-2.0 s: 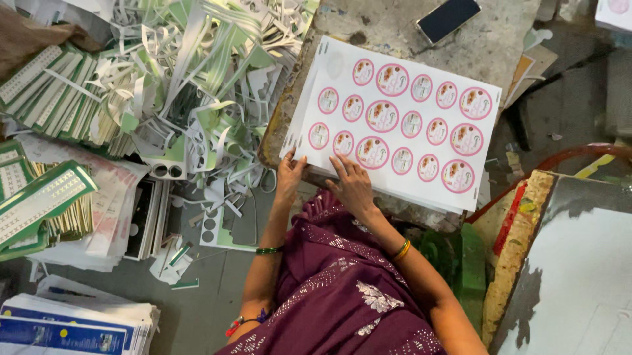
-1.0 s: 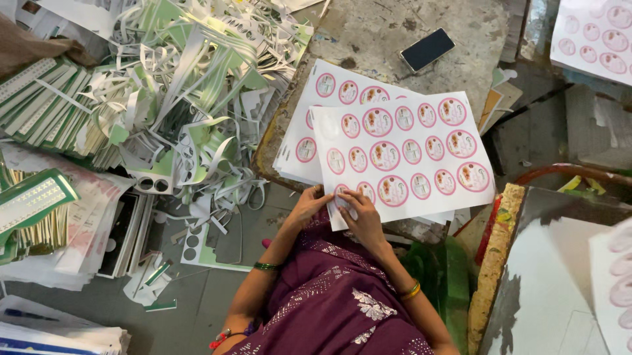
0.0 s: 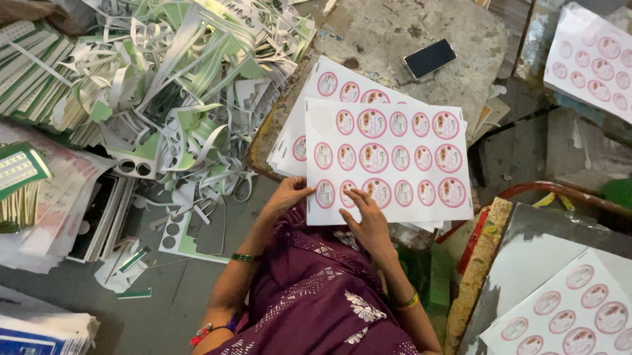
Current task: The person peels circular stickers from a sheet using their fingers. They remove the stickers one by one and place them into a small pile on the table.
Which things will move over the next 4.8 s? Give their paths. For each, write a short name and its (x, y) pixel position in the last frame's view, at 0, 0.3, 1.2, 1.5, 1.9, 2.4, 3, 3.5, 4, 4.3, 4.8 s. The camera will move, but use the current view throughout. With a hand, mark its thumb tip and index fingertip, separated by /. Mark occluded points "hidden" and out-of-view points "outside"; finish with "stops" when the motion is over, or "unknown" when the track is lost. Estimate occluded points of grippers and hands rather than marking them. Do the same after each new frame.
white sheet of pink stickers with corner gaps: (387, 161) (378, 164) (369, 155) (374, 156) (381, 150) (370, 142) (376, 135) (386, 137) (394, 168) stops
oval pink-bordered sticker: (325, 193) (325, 194) (336, 197) (342, 200) (390, 189) (401, 199) (385, 198) (384, 197) (326, 196) (333, 205) (344, 220)
left hand: (313, 189)/(316, 185) (313, 190)/(316, 189) (327, 197)/(325, 187) (328, 197)/(325, 186) (304, 175)/(302, 159) (282, 130)/(277, 129) (278, 133)/(274, 131) (295, 133)/(285, 118) (308, 164)/(344, 157) (312, 176)/(346, 167) (328, 186)/(363, 185)
right hand: (343, 211)/(348, 190) (329, 207)/(334, 188) (335, 201)/(335, 192) (348, 196)/(347, 192) (403, 188)/(400, 185) (416, 199)/(415, 194) (400, 197)/(398, 192) (400, 198)/(399, 190) (325, 226)/(329, 208) (319, 246)/(320, 211) (357, 222)/(347, 183)

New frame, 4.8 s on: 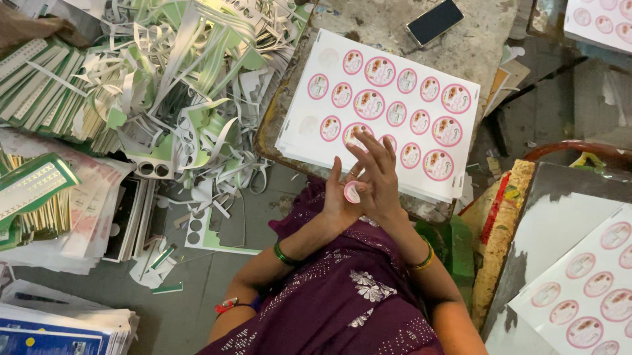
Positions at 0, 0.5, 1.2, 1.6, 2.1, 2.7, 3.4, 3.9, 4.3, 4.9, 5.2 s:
oval pink-bordered sticker: (353, 192) (361, 196) (356, 171) (371, 180) (378, 195) (384, 197) (388, 195) (390, 207) (388, 199) (393, 197) (396, 196)
left hand: (335, 157)/(371, 156) (336, 160)/(373, 156) (339, 157)/(362, 147) (365, 174)/(378, 159) (390, 193)/(400, 187) (394, 198)/(404, 186) (399, 197)/(411, 188) (402, 212)/(412, 190) (398, 198)/(410, 184) (370, 183)/(403, 179) (371, 184)/(404, 177)
right hand: (359, 182)/(350, 146) (377, 208)/(374, 196) (368, 166)/(370, 149) (396, 162)/(399, 145) (398, 162)/(386, 147) (411, 159)/(398, 138) (428, 164)/(407, 138) (425, 163)/(408, 140) (421, 169)/(409, 140) (402, 185)/(408, 143) (404, 180)/(411, 142)

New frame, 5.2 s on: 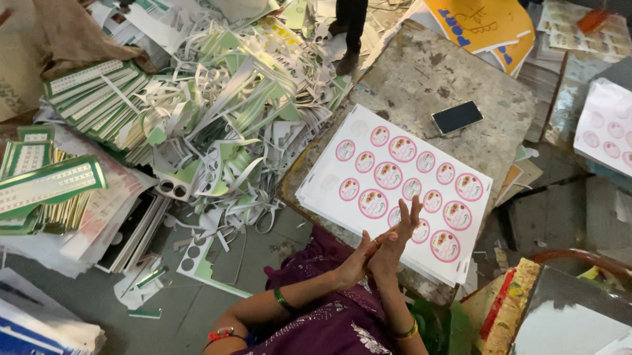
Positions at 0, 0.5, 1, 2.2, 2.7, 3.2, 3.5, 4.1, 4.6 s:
oval pink-bordered sticker: (385, 250) (389, 248) (376, 264) (387, 226) (374, 227) (374, 226) (366, 223) (372, 209) (373, 227)
left hand: (363, 234)/(394, 232) (384, 250)/(400, 246) (393, 264)/(405, 247) (379, 238)/(384, 221) (366, 233)/(373, 221) (362, 231)/(368, 229) (353, 230)/(361, 225) (358, 229)/(360, 208) (370, 220)/(372, 212)
right hand: (395, 234)/(402, 200) (423, 242)/(421, 203) (435, 243)/(437, 208) (399, 226)/(402, 221) (389, 221)/(394, 203) outside (459, 240)/(476, 196) (384, 210)/(387, 199) (380, 223)/(383, 211)

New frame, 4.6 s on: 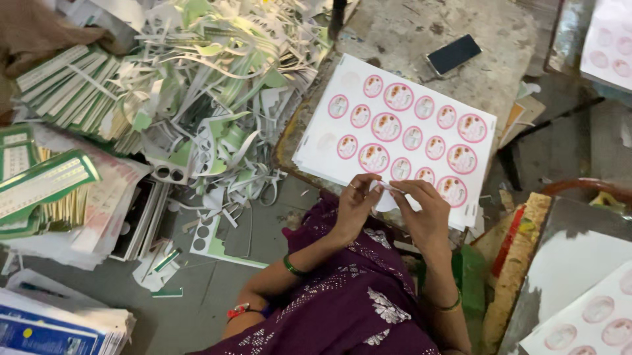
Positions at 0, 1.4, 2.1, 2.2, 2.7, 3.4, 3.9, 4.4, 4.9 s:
oval pink-bordered sticker: (384, 196) (370, 193) (373, 194) (373, 194) (374, 193) (363, 196) (361, 191) (375, 195) (352, 193)
left hand: (380, 189)/(381, 180) (366, 195)/(366, 185) (368, 195)/(369, 187) (369, 197)/(369, 187) (369, 196)/(371, 185) (357, 197)/(358, 188) (355, 194)/(357, 182) (367, 201)/(366, 183) (346, 194)/(341, 174)
right hand: (392, 192)/(394, 180) (381, 196)/(382, 184) (378, 199)/(380, 187) (378, 200)/(379, 187) (377, 197)/(380, 184) (371, 202)/(372, 188) (371, 195)/(372, 181) (379, 201)/(382, 187) (362, 201)/(363, 185)

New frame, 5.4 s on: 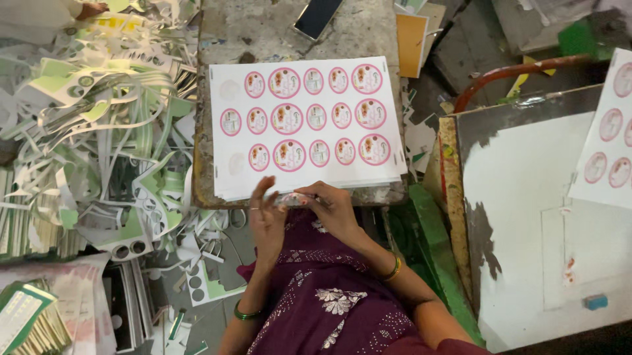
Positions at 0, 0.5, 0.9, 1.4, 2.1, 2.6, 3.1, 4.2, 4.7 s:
oval pink-bordered sticker: (294, 199) (196, 207) (201, 205) (196, 195) hidden hidden hidden (303, 206) (262, 215)
full white sheet of pink stickers: (505, 248) (505, 248) (505, 248) (505, 248) (505, 248) (505, 248) (505, 248) (419, 145) (310, 131)
left hand: (284, 205)/(270, 183) (188, 201)/(194, 192) (202, 200)/(207, 195) (199, 191)/(203, 181) (300, 212)/(316, 174) (276, 245)/(314, 193) (275, 275)/(288, 207) (286, 200)/(307, 206) (243, 210)/(264, 213)
right hand: (300, 200)/(295, 189) (420, 143)/(421, 135) (408, 157)/(417, 150) (396, 183)/(407, 162) (296, 218)/(290, 149) (396, 252)/(350, 176) (269, 201)/(280, 171) (328, 154)/(336, 153) (240, 132)/(246, 103)

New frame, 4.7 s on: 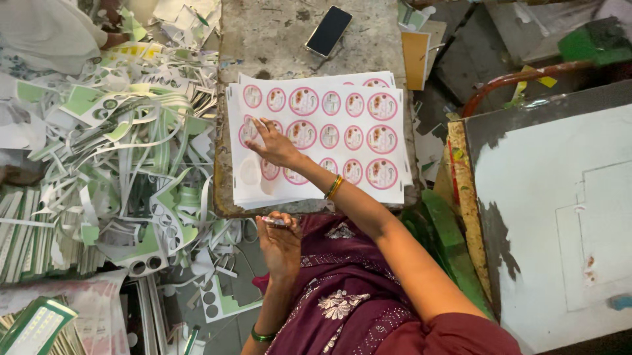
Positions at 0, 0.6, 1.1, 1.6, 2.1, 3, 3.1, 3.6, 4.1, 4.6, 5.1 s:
oval pink-bordered sticker: (275, 222) (268, 228) (206, 197) (226, 157) (221, 189) (271, 201) (317, 210) hidden hidden hidden hidden
full white sheet of pink stickers: (317, 138) (309, 134) (307, 125) (319, 116) (312, 125) (312, 130) stops
left hand: (256, 218)/(277, 220) (250, 224)/(270, 225) (183, 197)/(205, 196) (231, 149)/(228, 145) (226, 180)/(231, 179) (271, 202)/(277, 190) (314, 210)/(316, 192) (293, 223)/(292, 193) (281, 219)/(293, 173) (220, 237)/(224, 177) (201, 302)/(177, 212)
right hand: (249, 146)/(254, 119) (367, 195)/(345, 169) (381, 143)/(395, 118) (383, 117)/(406, 110) (384, 189)/(400, 163) (356, 181)/(361, 154) (331, 187)/(330, 160) (291, 231)/(284, 186) (312, 205)/(293, 154) (288, 276)/(266, 211) (297, 333)/(266, 254)

